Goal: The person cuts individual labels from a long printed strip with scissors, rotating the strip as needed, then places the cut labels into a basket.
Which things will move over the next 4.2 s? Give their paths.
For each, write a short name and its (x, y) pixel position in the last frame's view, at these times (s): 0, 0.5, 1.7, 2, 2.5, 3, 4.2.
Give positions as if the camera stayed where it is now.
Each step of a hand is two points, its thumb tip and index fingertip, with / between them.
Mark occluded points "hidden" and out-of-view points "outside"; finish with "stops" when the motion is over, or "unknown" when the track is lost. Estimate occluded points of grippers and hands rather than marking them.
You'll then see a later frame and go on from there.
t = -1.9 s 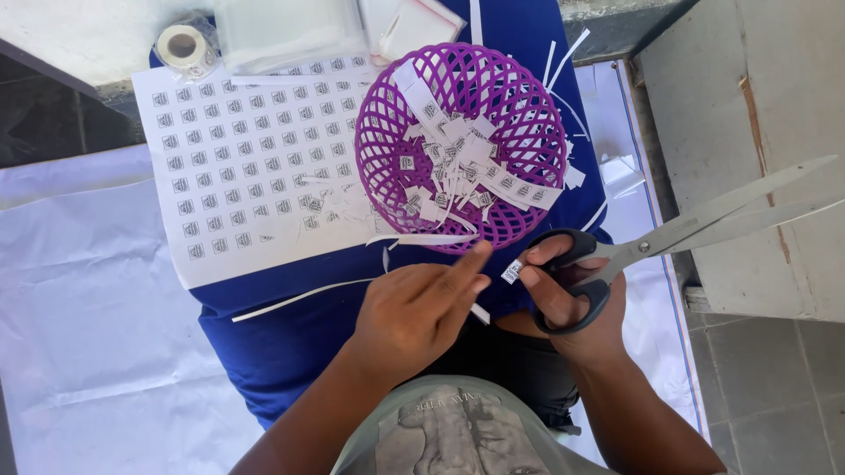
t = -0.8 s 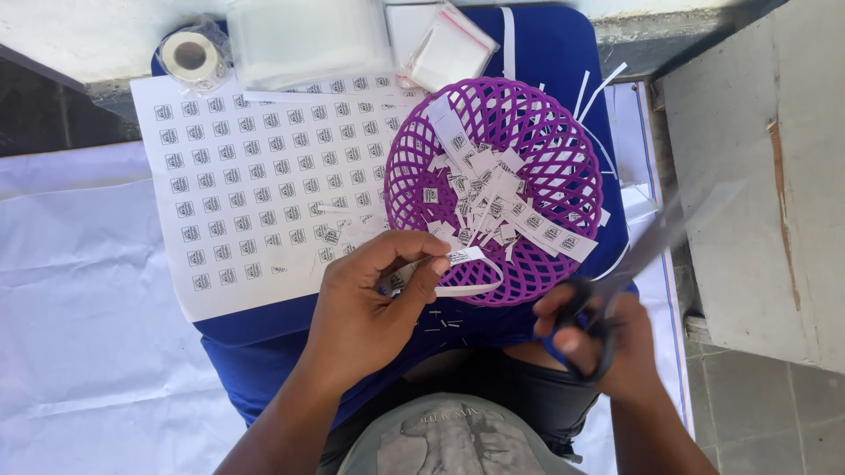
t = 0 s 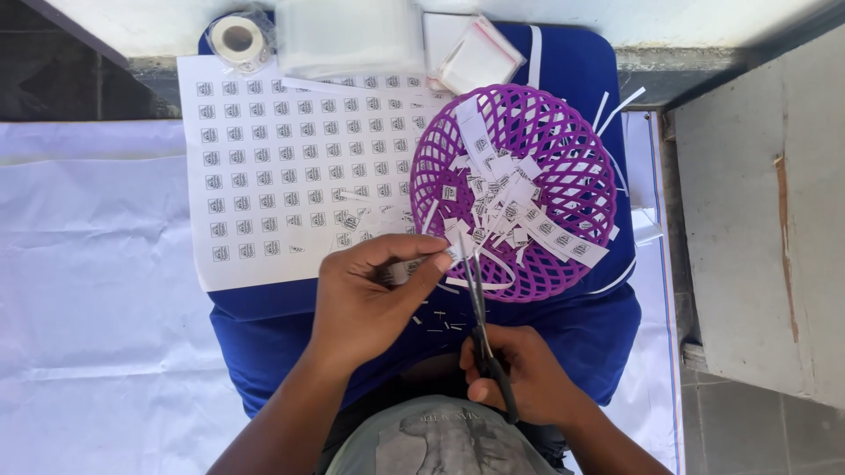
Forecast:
black-handled scissors: (481, 321) (432, 314) (438, 315) (435, 311) (458, 316) (501, 313) (509, 311)
printed paper label strip: (425, 263) (382, 258) (392, 267) (384, 262) (416, 272) (475, 253) (488, 275)
left hand: (441, 264)/(441, 249) (388, 256)/(388, 243) (404, 265)/(405, 251) (398, 259)/(396, 242) (416, 266)/(417, 233) (469, 259)/(469, 241) (499, 273)/(488, 247)
right hand: (465, 393)/(470, 373) (419, 373)/(434, 375) (433, 380)/(439, 378) (426, 368)/(440, 375) (447, 384)/(450, 380) (488, 384)/(481, 377) (498, 385)/(487, 378)

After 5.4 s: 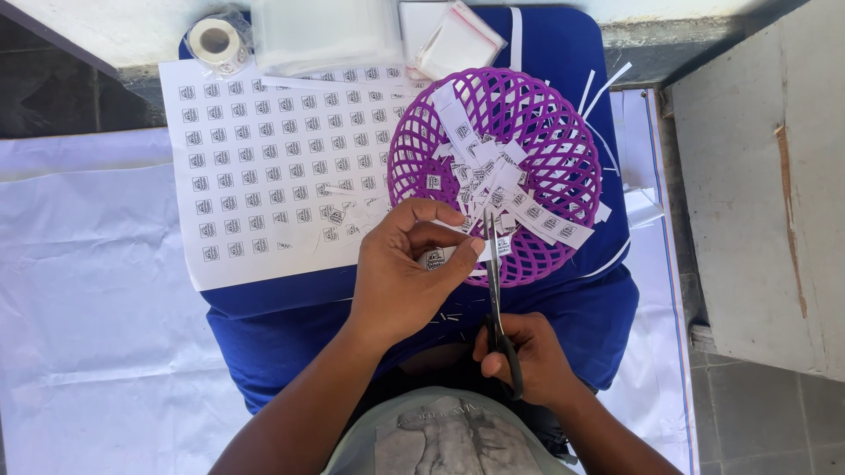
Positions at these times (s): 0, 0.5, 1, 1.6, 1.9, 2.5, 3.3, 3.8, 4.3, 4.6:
printed paper label strip: (462, 253) (455, 250) (446, 245) (450, 243) (446, 242) (449, 253) (449, 257) (448, 251) (442, 243) (457, 260)
left hand: (473, 253)/(458, 223) (463, 255)/(460, 231) (446, 246)/(445, 238) (451, 245)/(450, 235) (450, 244)/(450, 233) (462, 251)/(464, 232) (466, 253)/(470, 239) (448, 251)/(462, 226) (453, 241)/(443, 207) (467, 259)/(459, 219)
right hand: (487, 366)/(482, 361) (479, 355)/(482, 358) (473, 347)/(479, 354) (476, 345)/(482, 353) (479, 344)/(481, 351) (482, 365)/(475, 358) (481, 360)/(482, 362) (482, 359)/(475, 354) (475, 374)/(470, 358) (480, 369)/(473, 357)

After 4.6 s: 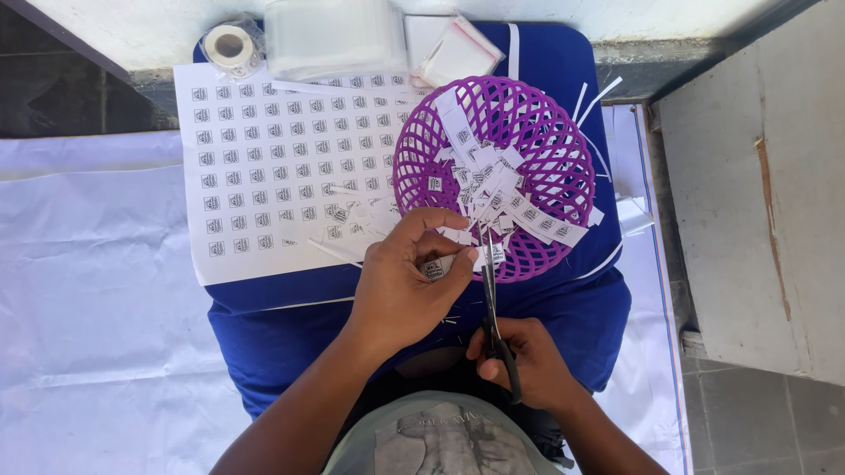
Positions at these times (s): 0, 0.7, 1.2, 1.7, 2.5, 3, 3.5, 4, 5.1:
left hand: (470, 261)/(463, 223) (478, 265)/(469, 227) (478, 262)/(470, 224) (477, 262)/(471, 225) (468, 250)/(466, 215) (458, 254)/(460, 211) (471, 266)/(467, 213) (476, 265)/(476, 250) (477, 265)/(481, 248)

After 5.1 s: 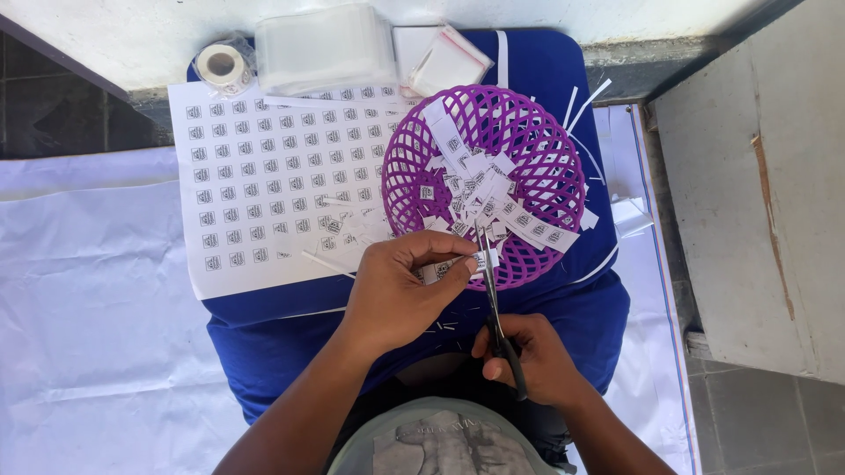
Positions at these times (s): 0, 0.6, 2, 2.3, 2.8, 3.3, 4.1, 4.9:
black-handled scissors: (492, 300) (493, 301) (502, 298) (540, 271) (575, 270) (506, 300) (497, 290) (498, 292)
printed paper label strip: (456, 267) (457, 267) (459, 278) (467, 289) (472, 297) (458, 223) (467, 253) (468, 256)
left hand: (466, 270)/(470, 253) (468, 270)/(473, 253) (451, 257)/(446, 210) (469, 265)/(459, 217) (479, 292)/(481, 294) (462, 227)/(462, 217) (474, 253)/(476, 246) (473, 256)/(477, 251)
right hand: (483, 372)/(479, 358) (489, 372)/(485, 366) (486, 359)/(478, 358) (499, 310)/(493, 305) (513, 291)/(511, 296) (486, 355)/(484, 356) (484, 357)/(487, 355) (493, 362)/(486, 359)

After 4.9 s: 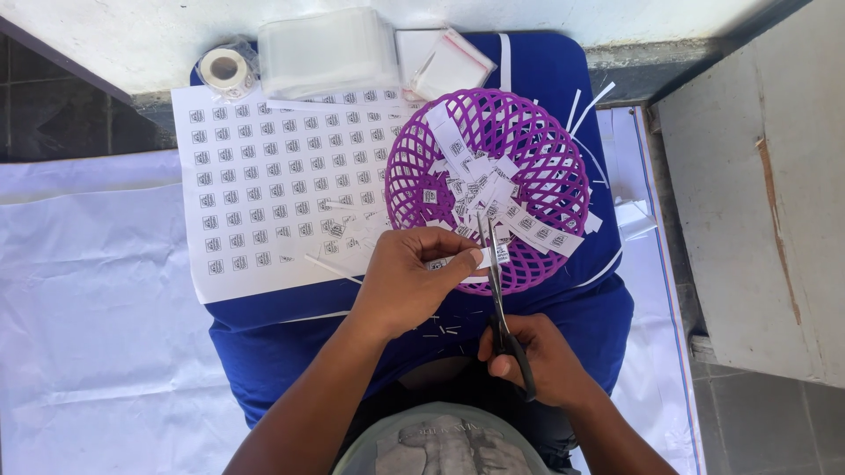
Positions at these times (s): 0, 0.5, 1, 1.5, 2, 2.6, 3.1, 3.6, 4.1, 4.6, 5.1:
black-handled scissors: (498, 296) (495, 293) (496, 289) (494, 297) (494, 297) (521, 294) (550, 322) (589, 361) (649, 420) (651, 274) (617, 247)
printed paper label strip: (467, 260) (466, 259) (454, 255) (450, 266) (450, 269) (445, 261) (437, 256) (449, 261) (473, 262) (523, 283) (468, 259)
left hand: (473, 259)/(476, 255) (473, 257)/(474, 254) (463, 258)/(470, 245) (473, 265)/(472, 235) (475, 270)/(472, 234) (467, 258)/(454, 237) (457, 247)/(450, 220) (426, 245)/(447, 214) (463, 274)/(443, 250) (498, 310)/(488, 267) (484, 300)/(478, 292)
right hand: (493, 366)/(486, 362) (495, 364)/(489, 364) (485, 351)/(491, 359) (486, 366)/(486, 362) (483, 371)/(486, 365) (492, 347)/(492, 351) (590, 464)/outside outside (577, 444)/(551, 362) (537, 291)/(543, 282) (511, 283)/(520, 275)

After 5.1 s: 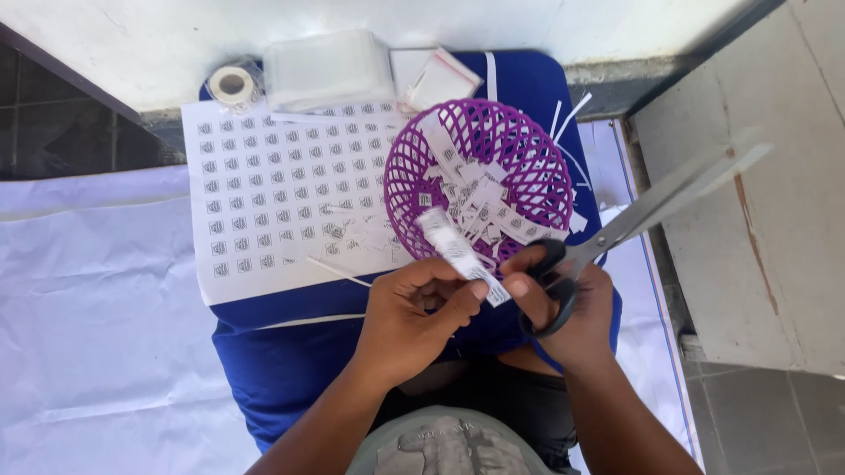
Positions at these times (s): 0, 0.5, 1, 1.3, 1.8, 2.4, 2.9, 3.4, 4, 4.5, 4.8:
black-handled scissors: (601, 241) (496, 303) (500, 289) (499, 285) (499, 284) (502, 284) (500, 285) (496, 278) (488, 282) (493, 279) (497, 279)
printed paper label strip: (462, 256) (442, 247) (453, 252) (454, 252) (454, 254) (456, 251) (457, 245) (446, 240) (440, 239) (452, 245) (455, 246)
left hand: (478, 293)/(472, 287) (464, 261)/(472, 251) (483, 263)/(487, 254) (485, 261)/(488, 256) (487, 264)/(487, 256) (486, 263)/(482, 249) (466, 255)/(471, 234) (462, 242)/(464, 230) (461, 243)/(459, 234) (471, 251)/(461, 239) (476, 253)/(467, 243)
right hand: (503, 278)/(512, 271) (473, 381)/(464, 344) (479, 366)/(480, 342) (479, 360)/(481, 344) (487, 358)/(484, 345) (488, 356)/(487, 347) (490, 352)/(487, 346) (478, 332)/(485, 343) (475, 347)/(474, 343) (487, 348)/(480, 342) (492, 351)/(482, 344)

